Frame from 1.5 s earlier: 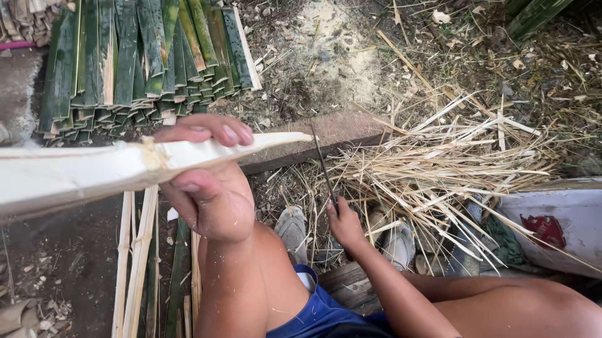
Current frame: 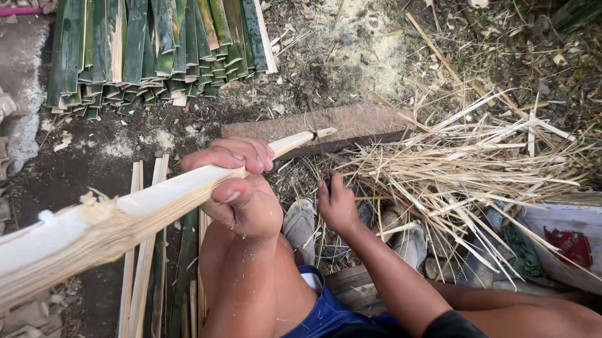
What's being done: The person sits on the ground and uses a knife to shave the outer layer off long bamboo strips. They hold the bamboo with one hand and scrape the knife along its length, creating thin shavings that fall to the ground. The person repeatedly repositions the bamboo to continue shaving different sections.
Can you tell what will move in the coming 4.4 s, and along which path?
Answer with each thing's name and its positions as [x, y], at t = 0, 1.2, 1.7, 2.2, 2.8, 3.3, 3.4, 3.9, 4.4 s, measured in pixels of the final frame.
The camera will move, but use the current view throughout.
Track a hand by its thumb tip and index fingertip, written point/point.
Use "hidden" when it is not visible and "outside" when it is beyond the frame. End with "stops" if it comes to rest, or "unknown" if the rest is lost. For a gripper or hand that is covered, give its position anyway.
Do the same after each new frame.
long knife with black and blue handle: [318, 155] [327, 156] [279, 166] [333, 139] [313, 154] [371, 158] [394, 170] [416, 173] [512, 191]
long bamboo strip with green and tan skin: [183, 190] [180, 193] [202, 209] [164, 180] [168, 178] [233, 74] [267, 66] [263, 54] [382, 88]
left hand: [228, 192]/[232, 158] [224, 162]/[226, 155] [238, 172]/[247, 171] [201, 147]/[221, 155] [205, 142]/[218, 149] [291, 98]/[282, 86] [306, 94]/[298, 85] [317, 98]/[310, 76] [361, 77]/[371, 72]
right hand: [321, 182]/[328, 171] [328, 193]/[335, 189] [311, 196]/[316, 186] [327, 179]/[335, 180] [312, 182]/[321, 178] [356, 179]/[358, 187] [373, 182]/[372, 190] [393, 198]/[390, 205] [442, 205]/[440, 201]

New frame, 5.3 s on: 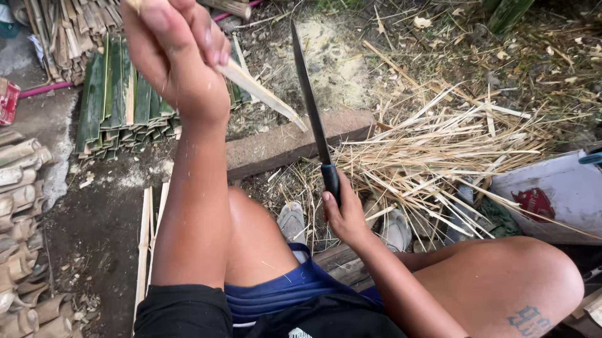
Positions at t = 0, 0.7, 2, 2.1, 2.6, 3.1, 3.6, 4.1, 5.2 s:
long knife with black and blue handle: [313, 113] [260, 121] [289, 116] [291, 127] [322, 155] [295, 142] [263, 166] [287, 130] [267, 128]
long bamboo strip with green and tan skin: [216, 61] [200, 109] [201, 64] [203, 65] [213, 52] [194, 112] [192, 150] [181, 140] [194, 84]
left hand: [151, 19]/[186, 20] [184, 127]/[215, 105] [208, 71]/[233, 76] [206, 68]/[230, 72] [200, 57]/[216, 44] [198, 106]/[192, 84] [201, 142]/[199, 138] [186, 124]/[189, 115] [193, 82]/[214, 88]
right hand: [327, 196]/[334, 177] [297, 184]/[307, 164] [313, 181]/[320, 176] [314, 182]/[323, 172] [329, 191]/[336, 194] [321, 212]/[327, 193] [294, 204]/[300, 184] [301, 177]/[312, 175] [301, 187]/[309, 173]

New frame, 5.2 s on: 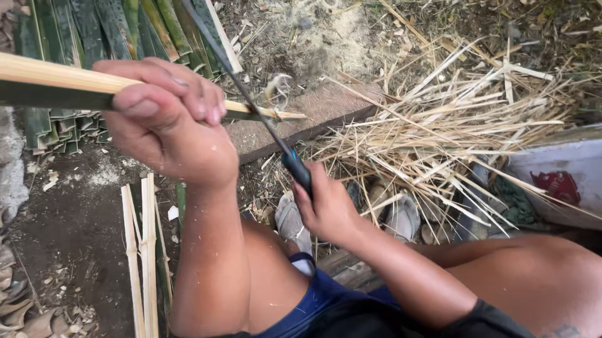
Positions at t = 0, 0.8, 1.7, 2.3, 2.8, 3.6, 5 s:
long knife with black and blue handle: [254, 108] [313, 125] [265, 89] [309, 113] [330, 156] [199, 172] [271, 118]
long bamboo strip with green and tan skin: [141, 92] [159, 48] [151, 76] [168, 96] [103, 120] [256, 287] outside
left hand: [135, 94]/[177, 88] [171, 52]/[200, 61] [163, 83]/[198, 80] [198, 80]/[204, 92] [58, 111]/[77, 76] outside/[201, 322] outside/[149, 311]
right hand: [299, 178]/[306, 160] [316, 156]/[326, 157] [291, 164]/[302, 154] [312, 157]/[325, 153] [336, 199]/[346, 190] [314, 242]/[320, 223] [305, 201]/[319, 197]

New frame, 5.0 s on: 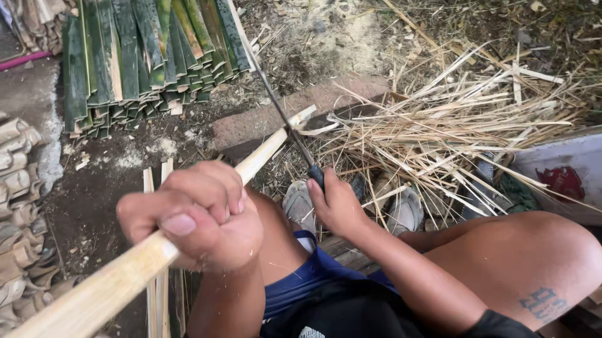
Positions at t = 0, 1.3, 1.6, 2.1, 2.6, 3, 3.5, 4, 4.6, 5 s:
long knife with black and blue handle: [280, 113] [313, 105] [284, 73] [302, 80] [327, 138] [332, 135] [293, 151] [300, 147] [293, 129] [325, 136]
long bamboo strip with green and tan skin: [193, 221] [221, 36] [215, 45] [227, 38] [186, 43] [161, 119] [190, 185] [175, 184] [168, 165] [163, 118]
left hand: [181, 207]/[181, 207] [249, 34]/[248, 40] [244, 35]/[247, 41] [248, 20]/[253, 26] [187, 16]/[188, 10] [100, 133]/[138, 118] [180, 210]/[202, 176] [158, 181]/[176, 181] [157, 141]/[169, 150] [168, 93]/[191, 107]
right hand: [309, 188]/[322, 186] [321, 146]/[333, 141] [314, 146]/[324, 144] [315, 146]/[321, 140] [336, 179]/[343, 175] [346, 184]/[355, 170] [308, 199]/[318, 187] [306, 191]/[317, 181] [319, 178]/[328, 171] [329, 174]/[339, 175]

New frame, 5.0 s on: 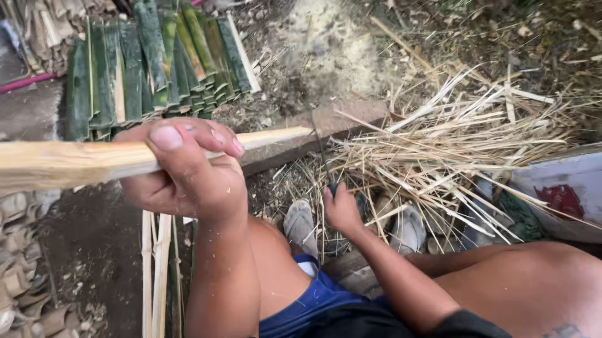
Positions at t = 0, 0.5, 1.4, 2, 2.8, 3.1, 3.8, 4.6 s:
long knife with black and blue handle: [322, 150] [304, 125] [293, 118] [279, 146] [271, 133] [322, 147] [294, 128] [305, 123]
long bamboo strip with green and tan skin: [155, 155] [160, 119] [205, 109] [181, 125] [158, 126] [149, 135] [177, 174] [165, 162]
left hand: [161, 130]/[185, 140] [180, 101]/[191, 113] [224, 137]/[250, 110] [192, 137]/[222, 118] [186, 127]/[202, 124] [165, 125]/[185, 126] [199, 152]/[206, 146] [193, 134]/[194, 131]
right hand: [326, 188]/[336, 190] [313, 183]/[323, 180] [307, 181]/[317, 178] [304, 183]/[314, 175] [302, 197]/[309, 190] [326, 177]/[338, 178] [297, 174]/[306, 170] [308, 180]/[317, 179]

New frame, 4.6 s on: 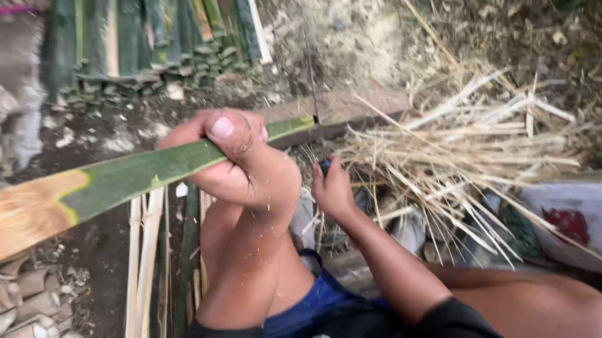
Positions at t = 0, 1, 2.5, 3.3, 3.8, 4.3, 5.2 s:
long knife with black and blue handle: [316, 113] [283, 141] [178, 300] [229, 231] [263, 198] [340, 162] [398, 183]
long bamboo strip with green and tan skin: [179, 161] [136, 272] hidden hidden hidden hidden hidden
long bamboo strip with dark green skin: [187, 263] [187, 263] outside outside outside [141, 217] [308, 41]
left hand: [217, 132]/[213, 124] [151, 258]/[144, 250] [155, 316]/[167, 297] [116, 302]/[145, 283] [55, 222]/[78, 202] [220, 28]/[222, 37] outside
right hand: [312, 174]/[322, 174] [291, 175]/[290, 177] [219, 337]/[219, 330] [254, 285]/[252, 276] [281, 258]/[277, 249] [340, 184]/[343, 187] [398, 231]/[404, 205]

